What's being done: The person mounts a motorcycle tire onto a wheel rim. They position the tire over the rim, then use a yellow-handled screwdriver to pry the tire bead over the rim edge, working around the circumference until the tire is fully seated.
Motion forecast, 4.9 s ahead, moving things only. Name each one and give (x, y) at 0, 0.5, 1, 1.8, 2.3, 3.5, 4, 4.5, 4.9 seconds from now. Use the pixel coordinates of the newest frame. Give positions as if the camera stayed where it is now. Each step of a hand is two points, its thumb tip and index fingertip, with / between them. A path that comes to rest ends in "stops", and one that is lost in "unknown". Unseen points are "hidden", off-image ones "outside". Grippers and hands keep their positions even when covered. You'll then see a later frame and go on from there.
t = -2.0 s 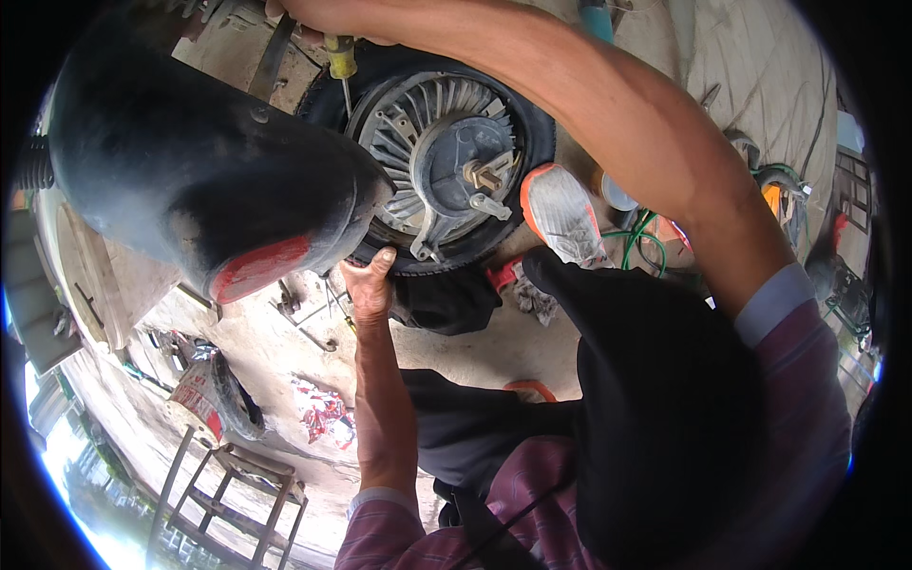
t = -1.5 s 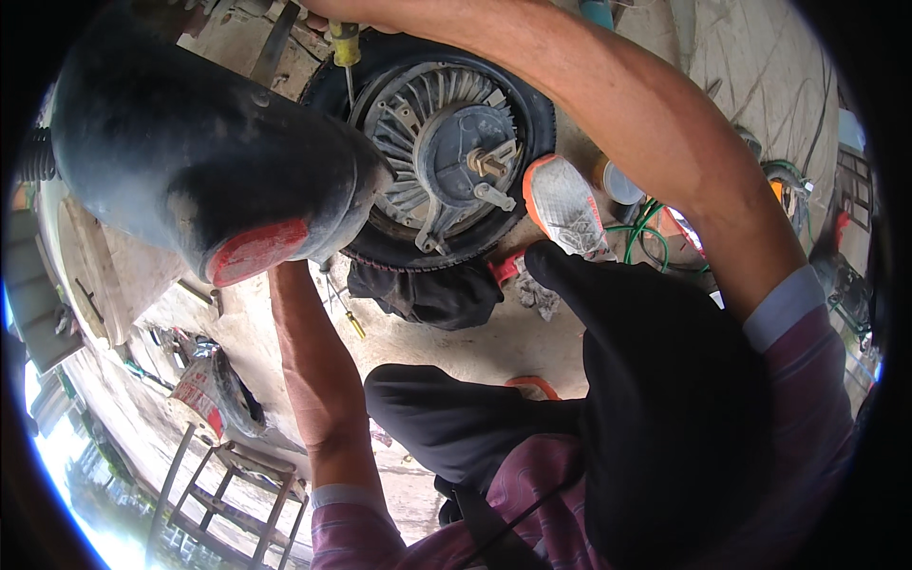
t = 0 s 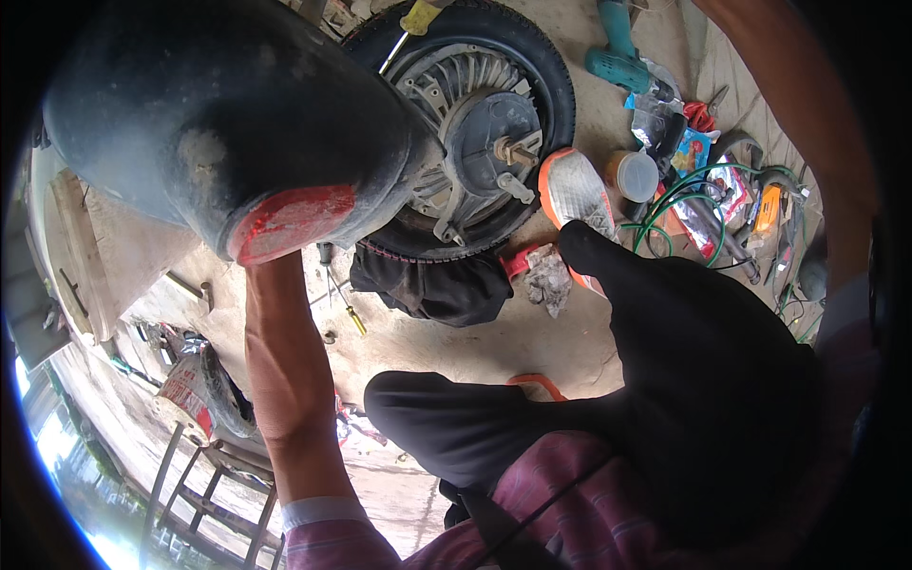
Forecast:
yellow-handled screwdriver: (408, 31) (396, 40) (681, 3) (556, 156) (550, 161) (542, 228) (539, 215) (535, 212) (538, 203)
motorcycle wheel with black tire: (447, 133) (450, 130) (458, 125) (457, 135) (460, 131) (440, 156) (445, 152) (458, 148) (474, 136)
left hand: (325, 119)/(293, 104) (321, 121)/(290, 108) (319, 113)/(288, 105) (319, 101)/(289, 98) (322, 102)/(291, 100) (348, 87)/(317, 91) (358, 81)/(326, 88) (366, 78)/(334, 91) (377, 88)/(341, 112)
right hand: (436, 7)/outside (409, 16)/outside (672, 23)/(699, 32) (584, 152)/(564, 135) (573, 158)/(556, 143) (530, 255)/(550, 242) (531, 243)/(549, 226) (542, 247)/(553, 230) (550, 242)/(558, 217)

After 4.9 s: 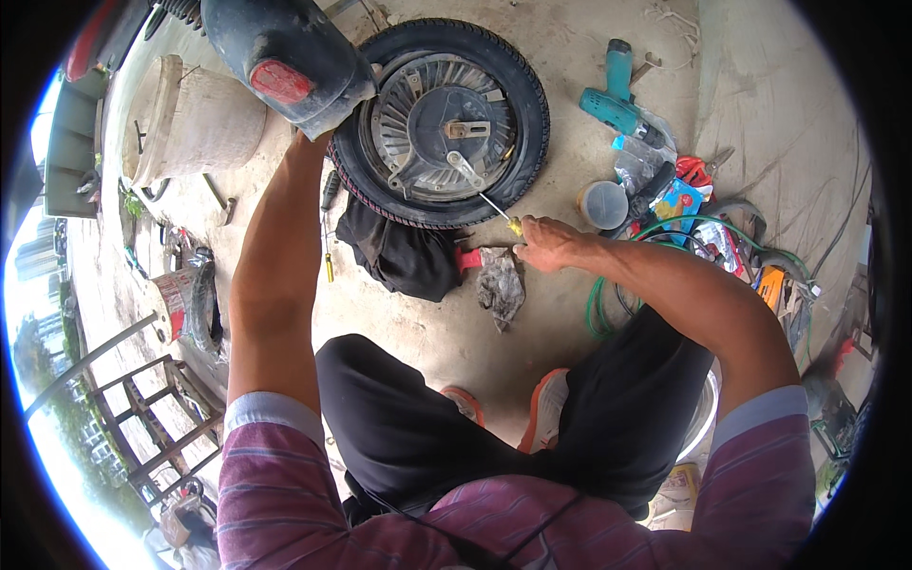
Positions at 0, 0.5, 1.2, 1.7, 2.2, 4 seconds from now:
yellow-handled screwdriver: (509, 219) (498, 220) (502, 227) (507, 229) (520, 222) (517, 140)
left hand: (375, 73)/(351, 84) (376, 78)/(340, 79) (370, 91)/(322, 72) (369, 84)/(344, 85) (374, 77)/(352, 71) (362, 78)/(354, 63)
right hand: (510, 256)/(526, 239) (518, 251)/(533, 238) (517, 251)/(525, 233) (519, 253)/(527, 235) (545, 253)/(551, 248) (538, 126)/(537, 129)

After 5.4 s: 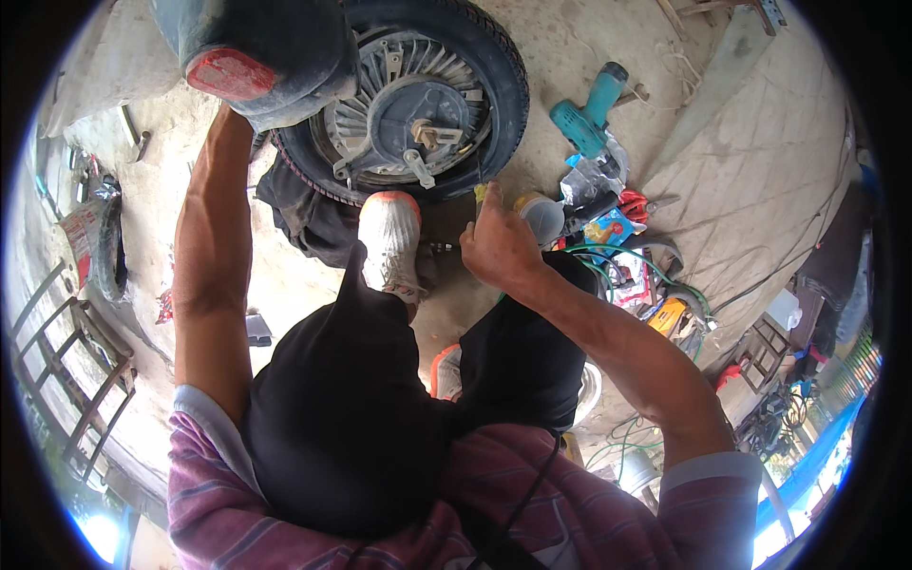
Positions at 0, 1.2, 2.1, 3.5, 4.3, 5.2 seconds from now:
yellow-handled screwdriver: (480, 187) (482, 187) (492, 195) (476, 194) (461, 198) (470, 187)
motorcycle wheel with black tire: (402, 100) (411, 101) (405, 98) (398, 105) (380, 106) (387, 103)
left hand: (356, 35)/(350, 5) (366, 35)/(359, 7) (370, 38)/(360, 14) (344, 45)/(308, 7) (317, 59)/(286, 21) (313, 47)/(303, 24)
right hand: (479, 227)/(504, 187) (475, 229)/(498, 185) (495, 240)/(507, 192) (471, 228)/(492, 186) (456, 229)/(475, 191) (462, 223)/(486, 183)

